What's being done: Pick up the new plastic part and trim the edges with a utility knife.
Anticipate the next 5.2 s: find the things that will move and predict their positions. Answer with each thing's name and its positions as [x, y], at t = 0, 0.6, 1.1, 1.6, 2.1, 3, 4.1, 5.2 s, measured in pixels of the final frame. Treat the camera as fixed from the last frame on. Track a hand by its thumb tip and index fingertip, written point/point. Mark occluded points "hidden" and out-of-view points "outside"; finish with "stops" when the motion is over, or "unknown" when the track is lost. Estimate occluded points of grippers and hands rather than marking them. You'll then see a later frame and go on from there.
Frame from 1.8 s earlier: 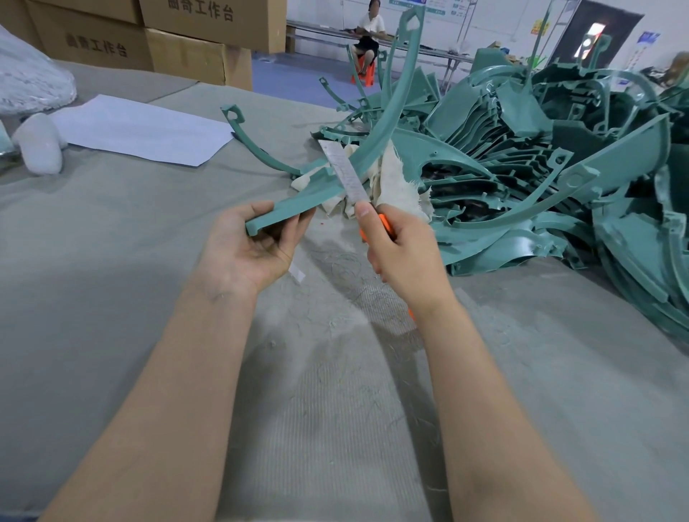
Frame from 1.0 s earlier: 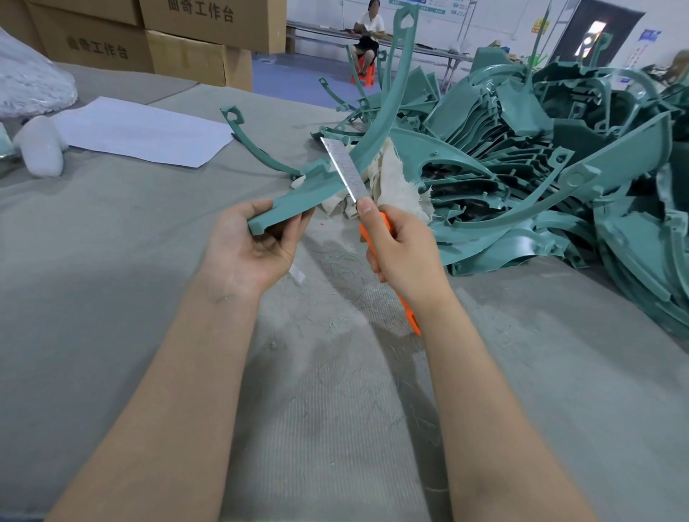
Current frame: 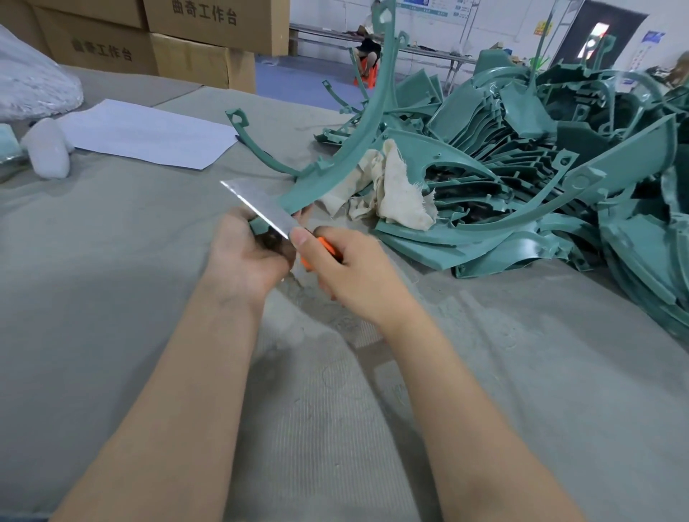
curved teal plastic part: [331, 174] [338, 175] [325, 173] [333, 178] [319, 173] [276, 163] [285, 170] [313, 171]
orange utility knife: [317, 249] [383, 223] [315, 247] [377, 224] [316, 244] [319, 247] [330, 243] [352, 230]
left hand: [281, 208]/[294, 193] [295, 203]/[311, 196] [287, 217]/[305, 187] [297, 201]/[318, 196] [286, 215]/[302, 188] [259, 194]/[266, 173] [269, 201]/[270, 183] [282, 195]/[294, 190]
right hand: [293, 227]/[317, 268] [371, 191]/[380, 240] [286, 232]/[314, 275] [364, 192]/[371, 242] [292, 228]/[320, 269] [297, 228]/[317, 262] [303, 227]/[331, 257] [330, 212]/[351, 247]

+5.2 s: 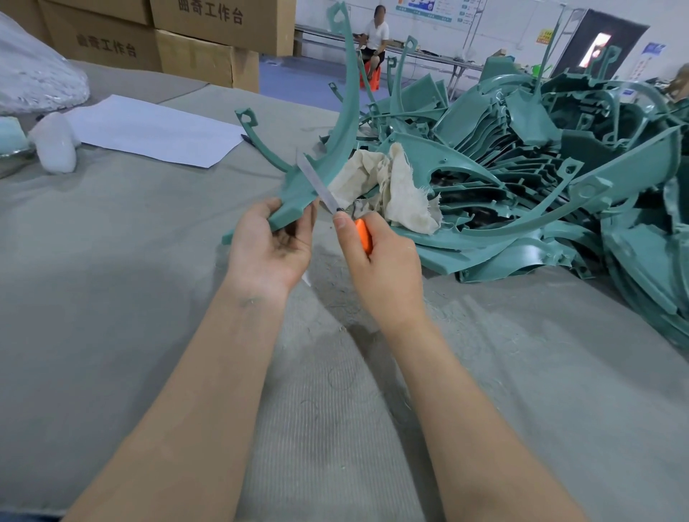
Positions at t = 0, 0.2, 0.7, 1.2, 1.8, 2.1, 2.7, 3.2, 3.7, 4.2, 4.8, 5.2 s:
curved teal plastic part: [322, 172] [329, 172] [347, 183] [357, 202] [362, 200] [364, 203] [351, 195] [337, 180] [347, 188] [340, 181] [325, 178] [327, 177]
orange utility knife: [360, 232] [363, 231] [396, 224] [462, 221] [456, 219] [449, 223] [421, 229] [336, 255] [407, 228] [384, 232] [317, 269] [377, 231]
left hand: [290, 196]/[302, 190] [302, 198]/[315, 189] [313, 204]/[322, 199] [308, 210]/[318, 212] [302, 219]/[316, 211] [304, 222]/[317, 214] [295, 219]/[313, 209] [283, 217]/[296, 200] [295, 212]/[308, 200] [291, 213]/[315, 200] [281, 196]/[292, 185] [293, 213]/[310, 192]
right hand: [338, 214]/[358, 249] [341, 214]/[359, 247] [374, 204]/[396, 240] [457, 187]/[450, 213] [459, 186]/[441, 210] [451, 188]/[434, 224] [413, 196]/[407, 233] [316, 233]/[324, 267] [401, 195]/[395, 233] [375, 203]/[372, 240] [291, 250]/[304, 281] [366, 202]/[361, 237]

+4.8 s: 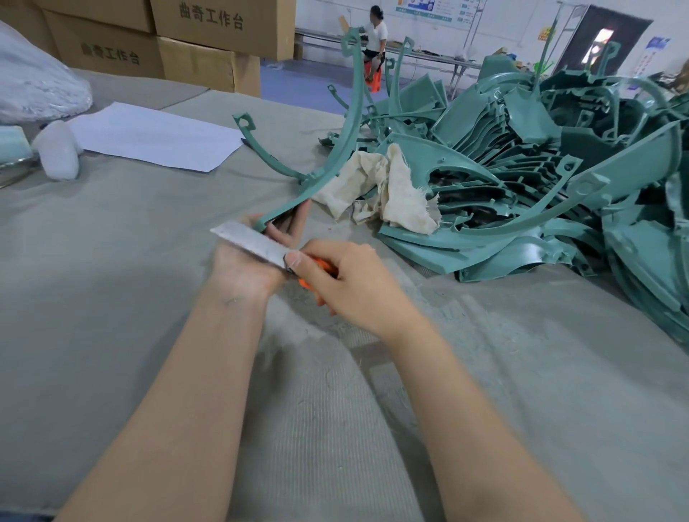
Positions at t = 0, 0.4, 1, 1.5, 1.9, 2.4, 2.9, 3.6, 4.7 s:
curved teal plastic part: [321, 180] [324, 179] [315, 172] [323, 173] [328, 173] [321, 174] [319, 178] [335, 181] [347, 214]
orange utility knife: [314, 270] [374, 231] [323, 249] [338, 237] [352, 233] [330, 245] [318, 254] [339, 245] [448, 211]
left hand: [277, 199]/[288, 188] [290, 216]/[307, 195] [277, 217]/[281, 192] [286, 211]/[298, 197] [293, 211]/[304, 193] [283, 212]/[296, 194] [281, 209]/[296, 187] [292, 218]/[307, 201] [292, 209]/[298, 205]
right hand: [288, 252]/[301, 282] [362, 203]/[358, 238] [304, 227]/[308, 257] [322, 213]/[319, 244] [338, 207]/[338, 244] [310, 220]/[310, 251] [298, 232]/[296, 261] [314, 224]/[318, 246] [439, 181]/[433, 198]

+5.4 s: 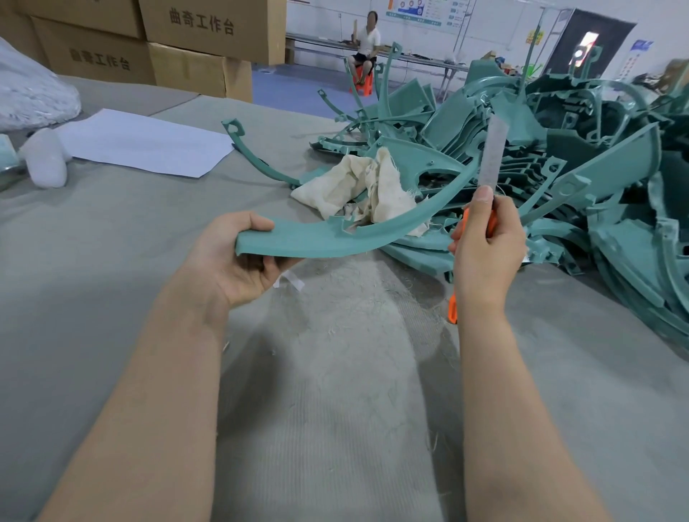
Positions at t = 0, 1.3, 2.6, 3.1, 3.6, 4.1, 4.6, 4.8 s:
curved teal plastic part: [340, 239] [341, 212] [327, 186] [336, 210] [336, 214] [334, 214] [341, 206] [336, 212]
orange utility knife: [478, 215] [394, 232] [416, 225] [405, 225] [394, 228] [377, 245] [358, 249] [389, 223]
left hand: [277, 232]/[288, 232] [276, 225]/[290, 223] [327, 203]/[326, 198] [325, 234]/[331, 229] [324, 238]/[331, 237] [325, 237]/[333, 236] [324, 241]/[330, 245] [325, 235]/[333, 232]
right hand: [485, 185]/[466, 219] [374, 208]/[382, 240] [404, 197]/[413, 187] [387, 197]/[383, 187] [373, 208]/[380, 238] [362, 222]/[363, 248] [335, 236]/[328, 258] [368, 208]/[366, 231]

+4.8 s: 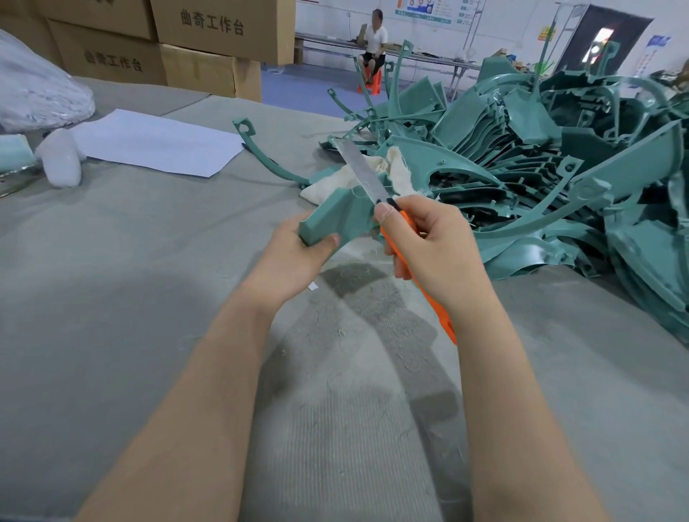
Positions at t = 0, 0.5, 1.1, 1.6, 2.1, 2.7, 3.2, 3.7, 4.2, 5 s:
orange utility knife: [401, 223] [392, 228] [388, 233] [382, 233] [387, 227] [389, 228] [370, 236] [391, 228] [396, 223] [389, 228]
right hand: [380, 207]/[377, 231] [364, 213]/[378, 244] [365, 214]/[363, 240] [357, 213]/[356, 239] [360, 209]/[373, 233] [361, 208]/[365, 234] [339, 226]/[344, 246] [361, 211]/[368, 237] [371, 203]/[372, 229] [362, 209]/[368, 232]

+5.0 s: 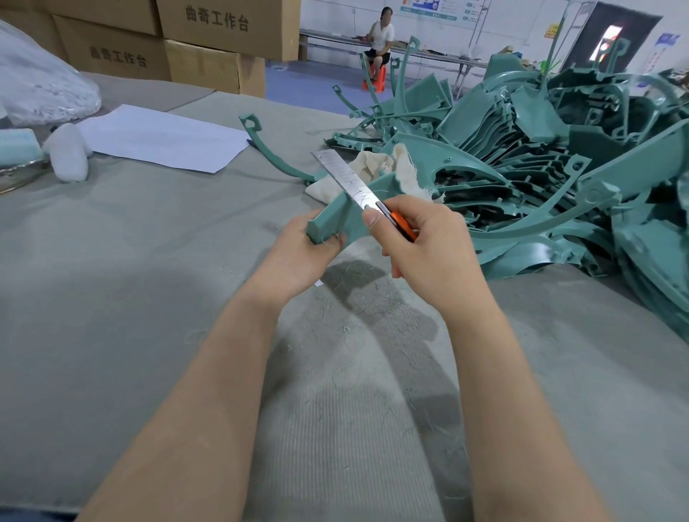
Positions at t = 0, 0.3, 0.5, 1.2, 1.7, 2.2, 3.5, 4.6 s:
curved teal plastic part: [347, 213] [345, 213] [344, 213] [348, 211] [347, 212] [353, 200] [354, 204] [329, 177]
orange utility knife: [395, 224] [393, 223] [392, 224] [400, 220] [395, 223] [379, 231] [361, 252] [374, 230]
left hand: [342, 232]/[351, 231] [340, 230]/[350, 231] [340, 232]/[350, 231] [340, 232]/[348, 233] [340, 233]/[347, 236] [337, 235]/[349, 228] [329, 248]/[335, 253] [305, 215]/[323, 192]
right hand: [368, 205]/[374, 228] [364, 206]/[368, 227] [363, 208]/[368, 230] [371, 203]/[375, 225] [368, 205]/[372, 229] [351, 217]/[361, 242] [327, 246]/[341, 261] [343, 212]/[358, 244]

